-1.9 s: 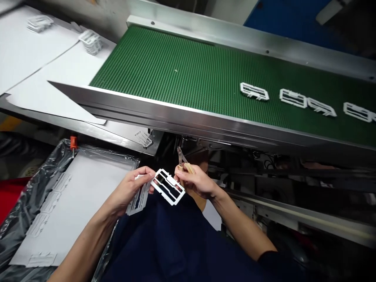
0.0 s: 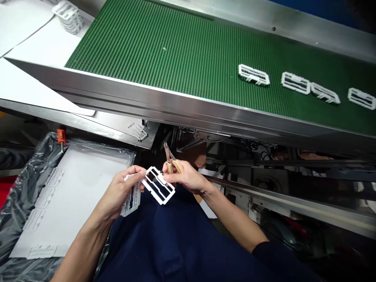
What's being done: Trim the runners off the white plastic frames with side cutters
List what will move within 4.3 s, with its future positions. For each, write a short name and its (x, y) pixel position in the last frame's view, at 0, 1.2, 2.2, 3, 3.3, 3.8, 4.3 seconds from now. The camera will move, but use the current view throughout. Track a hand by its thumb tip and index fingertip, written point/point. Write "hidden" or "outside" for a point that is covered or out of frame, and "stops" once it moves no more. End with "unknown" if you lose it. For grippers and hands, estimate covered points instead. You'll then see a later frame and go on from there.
side cutters with tan handles: (171, 159) (172, 160) (168, 172) (188, 189) (186, 191) (187, 195) (194, 179)
white plastic frame: (158, 186) (157, 188) (160, 197) (170, 204) (171, 204) (172, 208) (169, 204)
stack of white plastic frames: (131, 197) (125, 203) (128, 188) (153, 187) (154, 189) (159, 191) (155, 183)
left hand: (148, 171)/(146, 178) (142, 173)/(141, 182) (146, 182)/(146, 188) (168, 184)/(167, 191) (168, 188)/(167, 193) (172, 191)/(168, 199) (170, 182)/(168, 188)
right hand: (162, 179)/(165, 173) (165, 183)/(165, 176) (161, 191)/(162, 186) (199, 193)/(190, 182) (202, 194)/(194, 186) (206, 195)/(200, 188) (198, 184)/(201, 186)

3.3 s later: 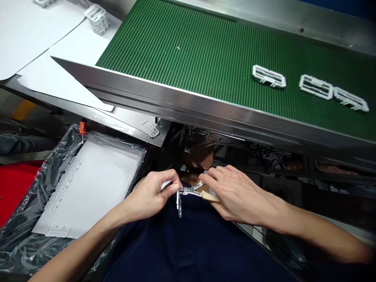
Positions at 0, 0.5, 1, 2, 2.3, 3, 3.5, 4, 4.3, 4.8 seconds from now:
side cutters with tan handles: (196, 190) (198, 194) (205, 179) (192, 166) (191, 169) (191, 172) (195, 162) (202, 157) (198, 159) (194, 160)
white plastic frame: (179, 202) (180, 207) (177, 202) (163, 179) (164, 182) (162, 184) (170, 171) (181, 163) (177, 167) (174, 168)
stack of white plastic frames: (166, 185) (171, 188) (168, 180) (154, 184) (154, 186) (152, 189) (157, 180) (160, 177) stops
left hand: (180, 185)/(179, 190) (183, 188)/(180, 196) (182, 180)/(180, 186) (162, 159)/(176, 164) (164, 165)/(176, 165) (162, 168)/(175, 167) (164, 157)/(169, 152) (159, 149)/(176, 151) (166, 152)/(178, 149) (163, 151)/(175, 151)
right hand: (213, 195)/(205, 187) (217, 196)/(211, 189) (209, 185)/(212, 187) (193, 171)/(191, 163) (196, 174)/(192, 166) (198, 172)/(196, 173) (184, 171)/(186, 171) (189, 168)/(192, 165) (184, 170)/(188, 167) (182, 170)/(186, 167)

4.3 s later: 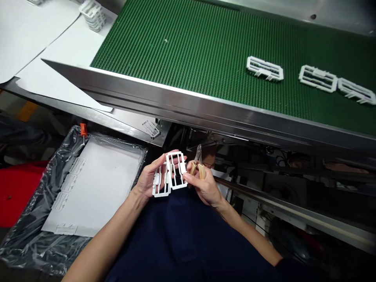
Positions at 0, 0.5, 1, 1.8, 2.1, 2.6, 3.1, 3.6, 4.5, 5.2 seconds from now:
side cutters with tan handles: (199, 162) (195, 163) (190, 164) (199, 164) (198, 163) (196, 164) (177, 168) (306, 15) (182, 174) (195, 153)
white plastic frame: (177, 170) (174, 171) (177, 175) (192, 167) (192, 166) (190, 167) (169, 165) (169, 188) hidden hidden
white plastic frame: (265, 68) (265, 68) (265, 68) (265, 68) (265, 68) (265, 68) (265, 68) (266, 52) (171, 187) (174, 172)
stack of white plastic frames: (161, 181) (159, 181) (163, 177) (167, 176) (168, 175) (167, 175) (166, 174) (166, 190) (128, 198) (145, 190)
left hand: (166, 155)/(178, 151) (162, 154)/(175, 153) (177, 156)/(175, 152) (180, 148)/(180, 152) (179, 146)/(181, 151) (176, 146)/(179, 151) (167, 148)/(173, 152) (178, 166)/(176, 173) (161, 177)/(165, 177) (163, 168)/(163, 169)
right hand: (185, 174)/(188, 170) (183, 174)/(186, 170) (178, 175)/(182, 170) (200, 162)/(187, 164) (200, 161)/(188, 165) (198, 161)/(186, 165) (166, 172)/(171, 164) (290, 53)/(298, 50) (185, 193)/(176, 170) (178, 167)/(185, 163)

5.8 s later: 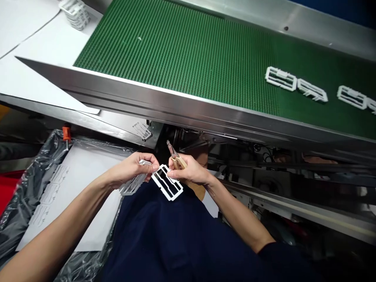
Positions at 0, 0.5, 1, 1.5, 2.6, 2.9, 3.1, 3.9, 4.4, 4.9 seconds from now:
side cutters with tan handles: (175, 157) (171, 160) (174, 177) (177, 185) (170, 177) (188, 164) (185, 164) (181, 170) (181, 171) (182, 162)
white plastic frame: (167, 183) (164, 188) (160, 201) (161, 204) (161, 199) (172, 180) (166, 181) (156, 189) (156, 189) (157, 181)
stack of white plastic frames: (134, 181) (137, 179) (141, 182) (144, 184) (145, 178) (147, 189) (149, 190) (146, 196) (145, 197) (146, 188)
left hand: (160, 169)/(156, 172) (159, 171)/(154, 175) (159, 184)/(156, 190) (158, 185)/(156, 193) (162, 179)/(161, 184) (165, 173)/(170, 167) (156, 164)/(170, 164) (152, 170)/(164, 169) (152, 172)/(165, 171) (157, 164)/(162, 159)
right hand: (169, 179)/(172, 167) (167, 182)/(168, 172) (176, 188)/(172, 181) (192, 188)/(188, 184) (164, 196)/(167, 186) (176, 178)/(183, 174) (171, 175)/(180, 175) (189, 173)/(186, 167) (190, 171)/(189, 172) (176, 173)/(179, 173)

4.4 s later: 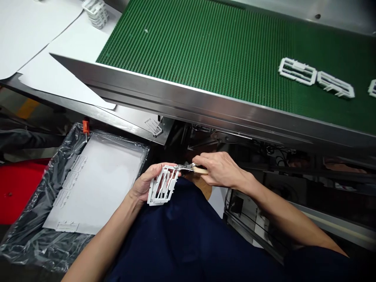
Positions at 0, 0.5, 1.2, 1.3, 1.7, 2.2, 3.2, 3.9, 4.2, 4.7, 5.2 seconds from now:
side cutters with tan handles: (192, 168) (192, 159) (190, 164) (189, 164) (187, 165) (187, 167) (186, 165) (183, 164) (180, 165) (171, 165) (137, 138)
white plastic frame: (166, 184) (166, 176) (164, 172) (164, 173) (164, 172) (165, 173) (162, 172) (161, 173) (158, 172) (153, 172) (126, 185)
stack of white plastic frames: (156, 190) (157, 182) (155, 180) (155, 180) (155, 181) (155, 181) (158, 175) (158, 176) (155, 176) (151, 175) (126, 187)
left hand: (164, 167)/(176, 167) (168, 159)/(173, 155) (155, 154)/(167, 152) (155, 155)/(166, 152) (155, 156)/(166, 151) (155, 157)/(166, 151) (156, 151)/(164, 148) (150, 148)/(164, 150) (147, 147)/(161, 152) (148, 150)/(158, 151) (125, 168)/(127, 170)
right hand: (200, 168)/(199, 169) (186, 170)/(189, 170) (180, 175)/(183, 173) (180, 175)/(183, 173) (177, 179)/(180, 176) (174, 182)/(179, 177) (180, 172)/(180, 170) (174, 177)/(177, 174) (170, 177)/(174, 175) (163, 176)/(166, 174) (130, 142)/(137, 137)

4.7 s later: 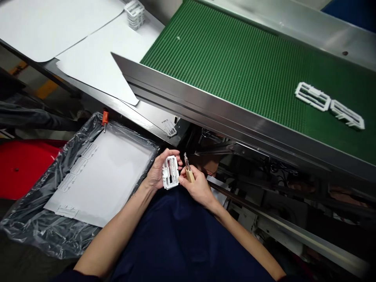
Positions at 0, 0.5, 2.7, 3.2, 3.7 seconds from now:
side cutters with tan handles: (188, 168) (155, 136) hidden hidden hidden
white plastic frame: (171, 172) (135, 180) hidden hidden hidden
stack of white plastic frames: (169, 175) (135, 182) hidden hidden (288, 218)
left hand: (170, 150)/(177, 153) (137, 163)/(138, 165) unknown
right hand: (179, 178)/(182, 176) (148, 139)/(154, 135) unknown

